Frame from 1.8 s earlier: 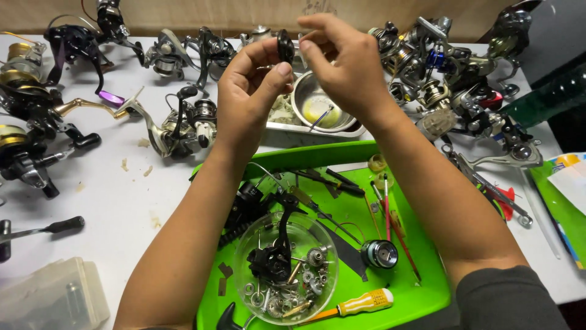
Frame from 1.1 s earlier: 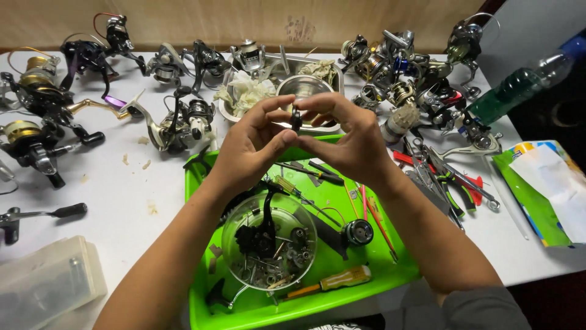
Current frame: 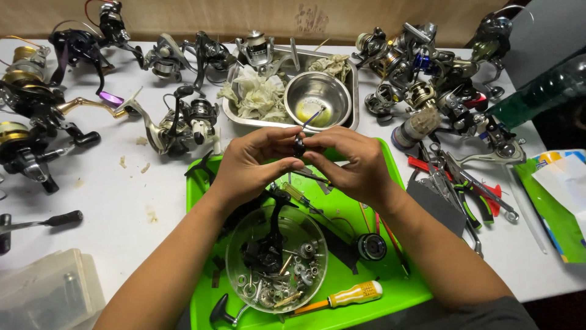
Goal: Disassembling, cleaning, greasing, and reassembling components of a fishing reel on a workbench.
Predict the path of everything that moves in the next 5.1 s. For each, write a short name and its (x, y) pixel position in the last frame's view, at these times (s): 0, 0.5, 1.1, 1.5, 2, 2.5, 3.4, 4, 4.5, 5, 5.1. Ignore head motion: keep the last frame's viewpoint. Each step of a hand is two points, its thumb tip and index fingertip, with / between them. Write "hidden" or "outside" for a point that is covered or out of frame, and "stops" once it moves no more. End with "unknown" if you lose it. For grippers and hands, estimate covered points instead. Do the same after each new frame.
small round black reel knob: (299, 146) (300, 150) (309, 146) (297, 142) (300, 147) (299, 148) (299, 149) (302, 157) stops
left hand: (302, 166)/(300, 129) (304, 171)/(302, 135) (305, 160)/(308, 140) (292, 151)/(298, 125) (298, 158)/(302, 131) (298, 160)/(299, 136) (302, 161)/(303, 136) (307, 172)/(310, 140) (304, 162)/(304, 143) (308, 172)/(312, 140) (307, 169)/(308, 141)
right hand: (309, 150)/(306, 143) (308, 154)/(304, 147) (309, 161)/(309, 126) (312, 156)/(314, 132) (309, 154)/(305, 147) (307, 152)/(303, 147) (303, 157)/(305, 149) (309, 158)/(309, 152) (304, 161)/(307, 157) (309, 159)/(314, 155) (307, 159)/(312, 155)

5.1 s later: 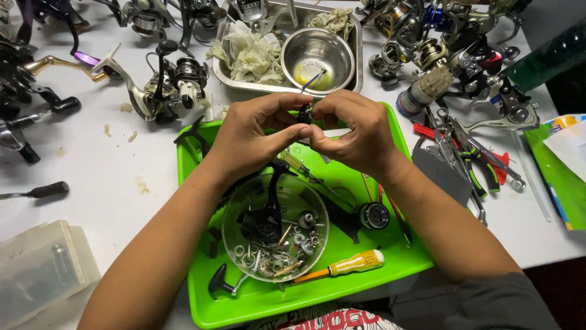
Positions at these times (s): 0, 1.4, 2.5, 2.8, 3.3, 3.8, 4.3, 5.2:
small round black reel knob: (305, 116) (296, 107) (305, 105) (305, 107) (300, 109) (298, 118) (344, 89) (325, 173)
left hand: (308, 132)/(309, 100) (305, 125)/(298, 82) (304, 119)/(304, 88) (301, 118)/(303, 92) (304, 125)/(300, 99) (303, 129)/(294, 93) (257, 91)/(218, 53) (248, 84)/(251, 73)
right hand: (307, 121)/(313, 117) (306, 119)/(304, 93) (323, 107)/(314, 89) (326, 105)/(316, 92) (311, 118)/(306, 92) (305, 120)/(301, 114) (351, 90)/(348, 80) (333, 150)/(335, 150)

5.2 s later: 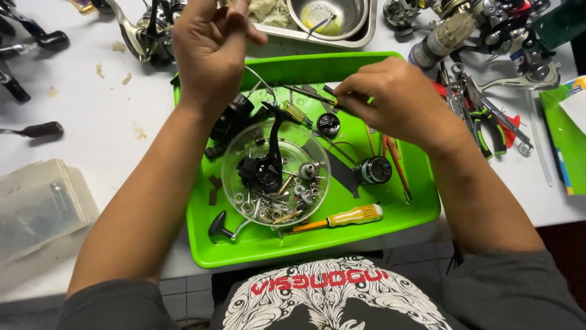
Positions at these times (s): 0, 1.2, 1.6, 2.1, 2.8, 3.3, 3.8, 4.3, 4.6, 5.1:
crumpled stained white tissue: (267, 6) (267, 6) outside outside outside outside outside outside outside outside
left hand: (249, 12)/outside (149, 92)/(91, 14) (89, 67)/(88, 11) outside outside outside outside outside outside outside
right hand: (337, 97)/(340, 97) outside outside outside outside outside outside outside outside outside

